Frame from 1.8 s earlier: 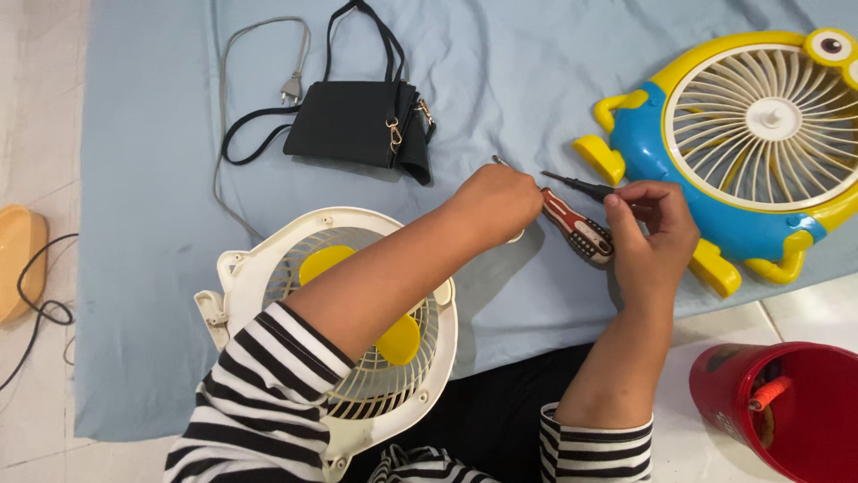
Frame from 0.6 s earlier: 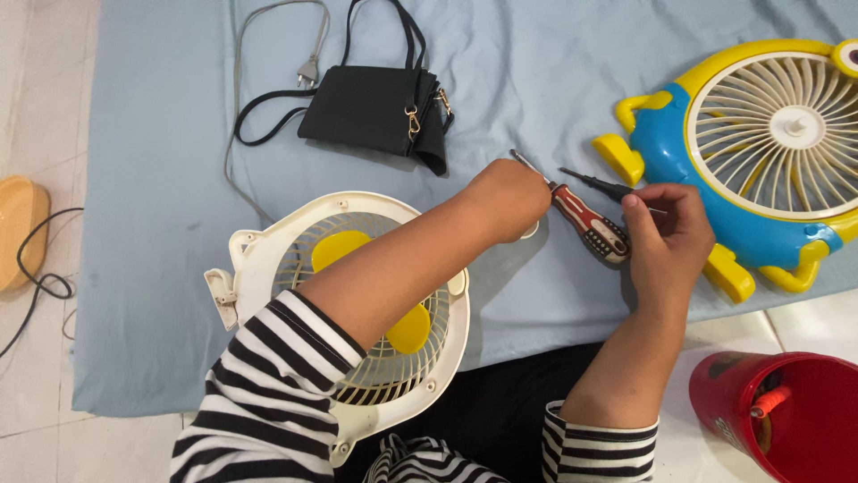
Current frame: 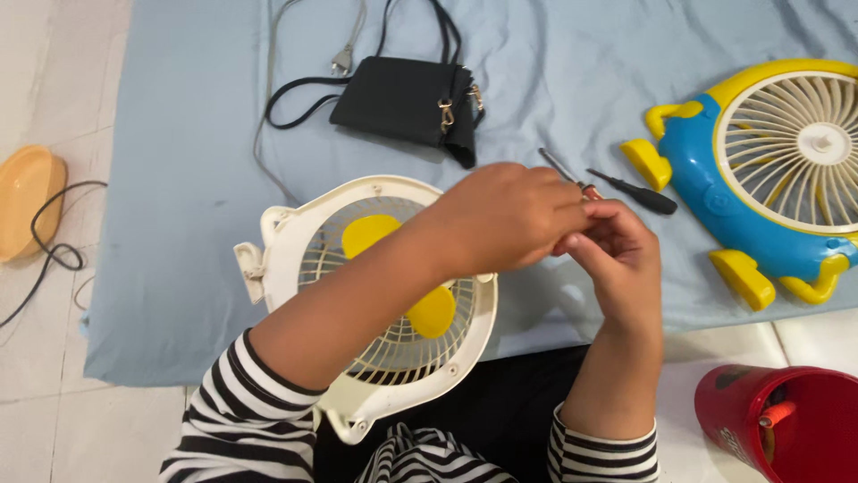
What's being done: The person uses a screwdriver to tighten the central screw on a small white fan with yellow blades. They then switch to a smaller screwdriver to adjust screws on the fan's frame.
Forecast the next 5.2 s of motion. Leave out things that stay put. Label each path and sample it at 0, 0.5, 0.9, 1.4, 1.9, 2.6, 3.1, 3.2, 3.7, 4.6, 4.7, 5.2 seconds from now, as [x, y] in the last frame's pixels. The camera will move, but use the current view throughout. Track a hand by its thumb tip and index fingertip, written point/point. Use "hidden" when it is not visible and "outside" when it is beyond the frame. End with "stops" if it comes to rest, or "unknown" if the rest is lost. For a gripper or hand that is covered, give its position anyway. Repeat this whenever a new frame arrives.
white fan with yellow blades: [379, 298] [390, 286] [388, 289] [408, 282] [410, 280] stops
tiny metal screw: hidden [494, 249] [431, 260] hidden hidden hidden hidden hidden hidden hidden hidden hidden
left hand: [563, 236]/[574, 222] [450, 311]/[450, 258] [419, 373]/[423, 304] [408, 369]/[392, 315] stops
right hand: [568, 240]/[576, 214] [507, 258]/[508, 245] [448, 268]/[436, 251] [463, 261]/[440, 236] [481, 254]/[470, 238] [482, 256]/[465, 237] [481, 257]/[466, 239] [482, 258]/[469, 241] [477, 258]/[462, 242] stops

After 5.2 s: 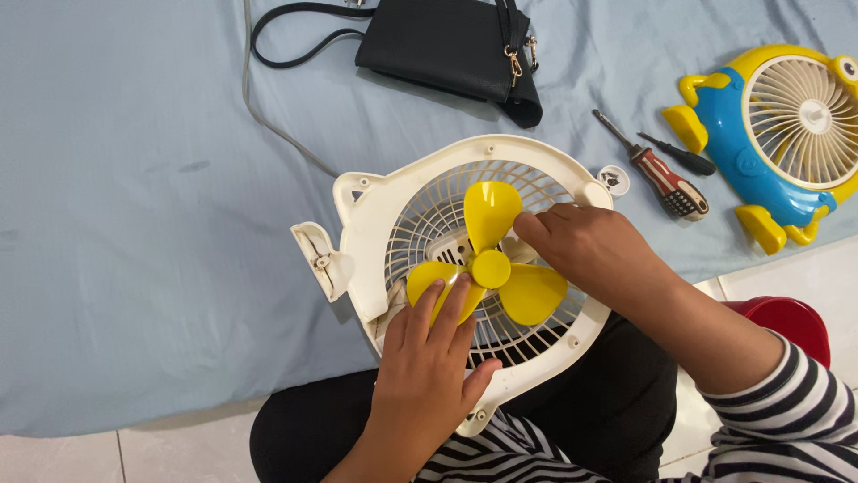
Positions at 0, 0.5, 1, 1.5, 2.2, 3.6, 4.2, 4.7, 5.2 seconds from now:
small black screwdriver: [680, 154] [680, 154] [680, 154] [665, 168] [578, 250] [564, 240] [543, 230] [556, 233] [544, 234]
right hand: [545, 243]/[535, 230] [545, 242]/[536, 226] [609, 216]/[595, 196] [680, 194]/[687, 168] [575, 254]/[594, 231] [559, 252]/[571, 224] [543, 234]/[559, 209] [546, 245]/[575, 223] [556, 245]/[573, 233]

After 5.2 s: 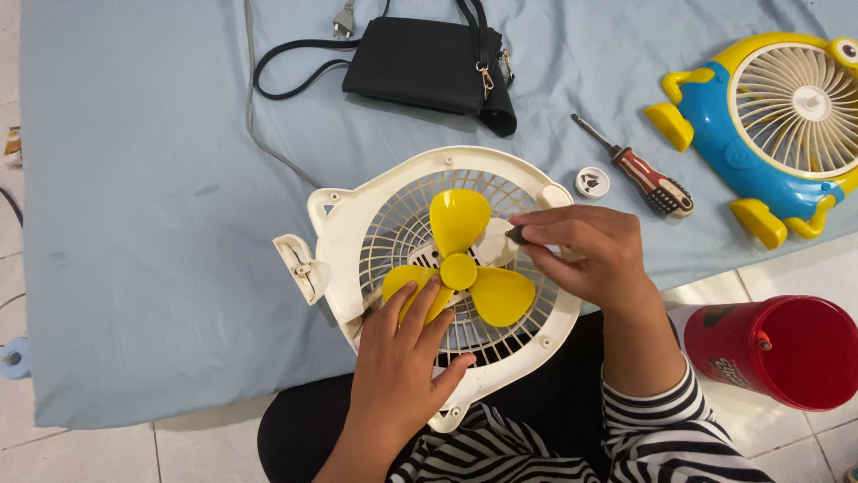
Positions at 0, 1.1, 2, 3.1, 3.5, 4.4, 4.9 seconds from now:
right hand: [526, 245]/[536, 233] [512, 249]/[541, 229] [531, 248]/[550, 241] [520, 254]/[507, 224] [524, 253]/[528, 237] [512, 249]/[536, 235] [511, 254]/[539, 241]

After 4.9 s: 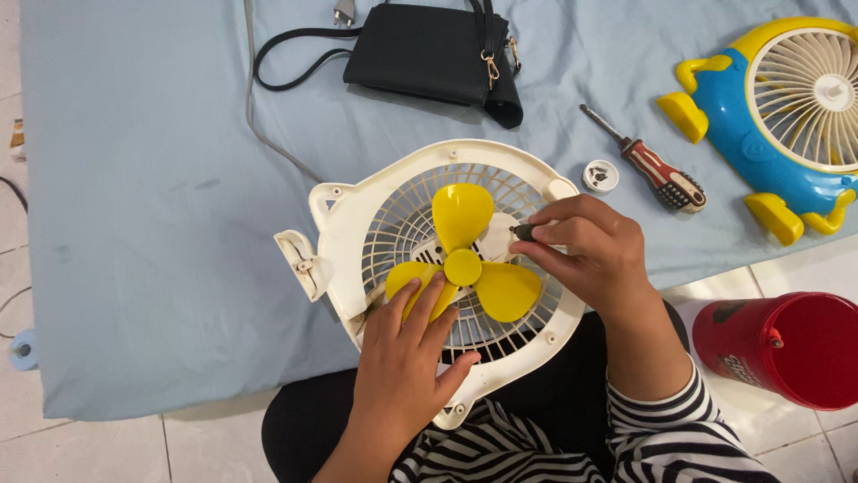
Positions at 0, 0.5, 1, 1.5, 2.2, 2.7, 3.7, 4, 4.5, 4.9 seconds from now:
right hand: [515, 249]/[543, 236] [521, 238]/[533, 220] [513, 249]/[519, 234] [518, 235]/[548, 216] [537, 236]/[530, 225] [526, 241]/[541, 222] [540, 239]/[524, 228] [540, 232]/[529, 221] [531, 240]/[536, 219] [521, 233]/[552, 223]

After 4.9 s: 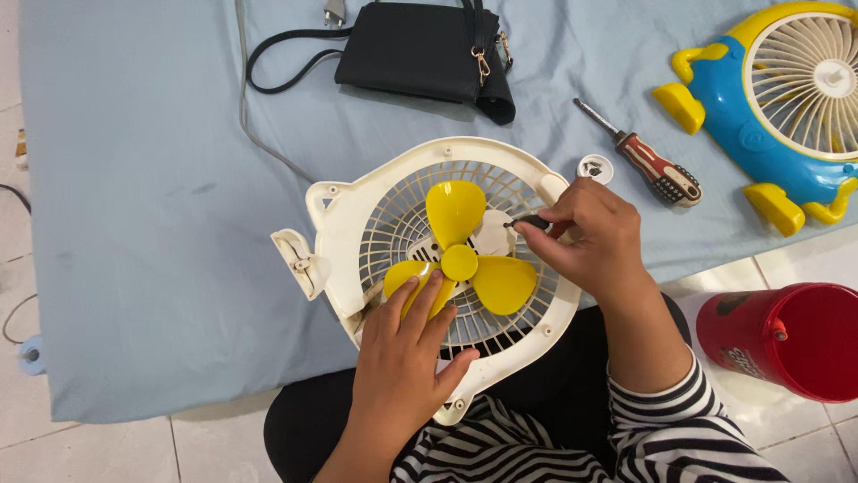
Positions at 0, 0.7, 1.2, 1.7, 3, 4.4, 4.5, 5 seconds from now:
small black screwdriver: [531, 223] [517, 225] [526, 225] [528, 224] [514, 224] [502, 234] stops
right hand: [519, 229]/[550, 218] [532, 232]/[525, 216] [523, 239]/[533, 214] [516, 234]/[546, 220] [535, 233]/[523, 219] [532, 244]/[522, 229] [530, 245]/[531, 234] [499, 245]/[530, 233]

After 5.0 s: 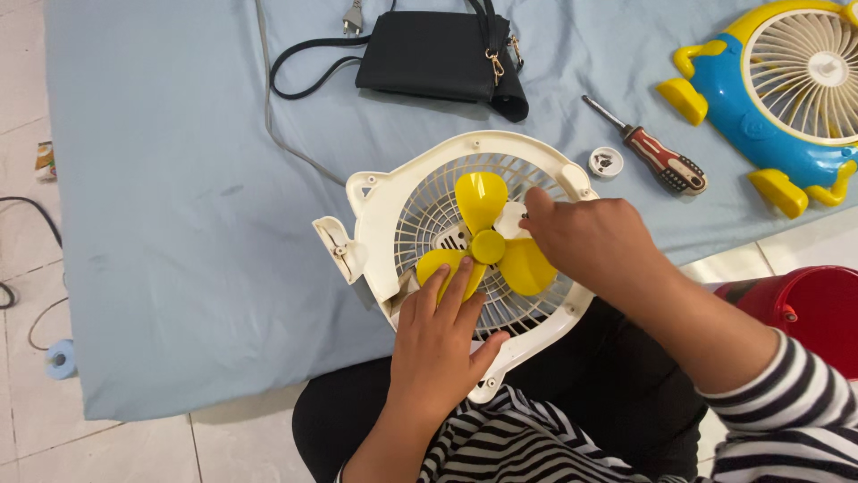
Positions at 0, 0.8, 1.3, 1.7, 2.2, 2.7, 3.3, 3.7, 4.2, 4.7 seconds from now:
white fan with yellow blades: [477, 252] [497, 256] stops
small black screwdriver: [526, 221] [556, 226] [561, 218] [560, 212] hidden hidden [555, 219] stops
left hand: [503, 340]/[477, 296] [573, 240]/[569, 214] [561, 227]/[558, 212] [548, 232]/[566, 218] [563, 234]/[565, 229] [556, 230]/[564, 222] [552, 235]/[565, 221] [555, 236]/[568, 223] [555, 230]/[567, 219] [551, 240]/[568, 223]
right hand: [523, 227]/[553, 213] [562, 236]/[564, 216] [553, 231]/[559, 208] [552, 230]/[558, 210] [570, 247]/[550, 215] [558, 237]/[549, 211] [548, 238]/[553, 216] [563, 237]/[549, 214] [559, 237]/[550, 213] [551, 243]/[552, 217]

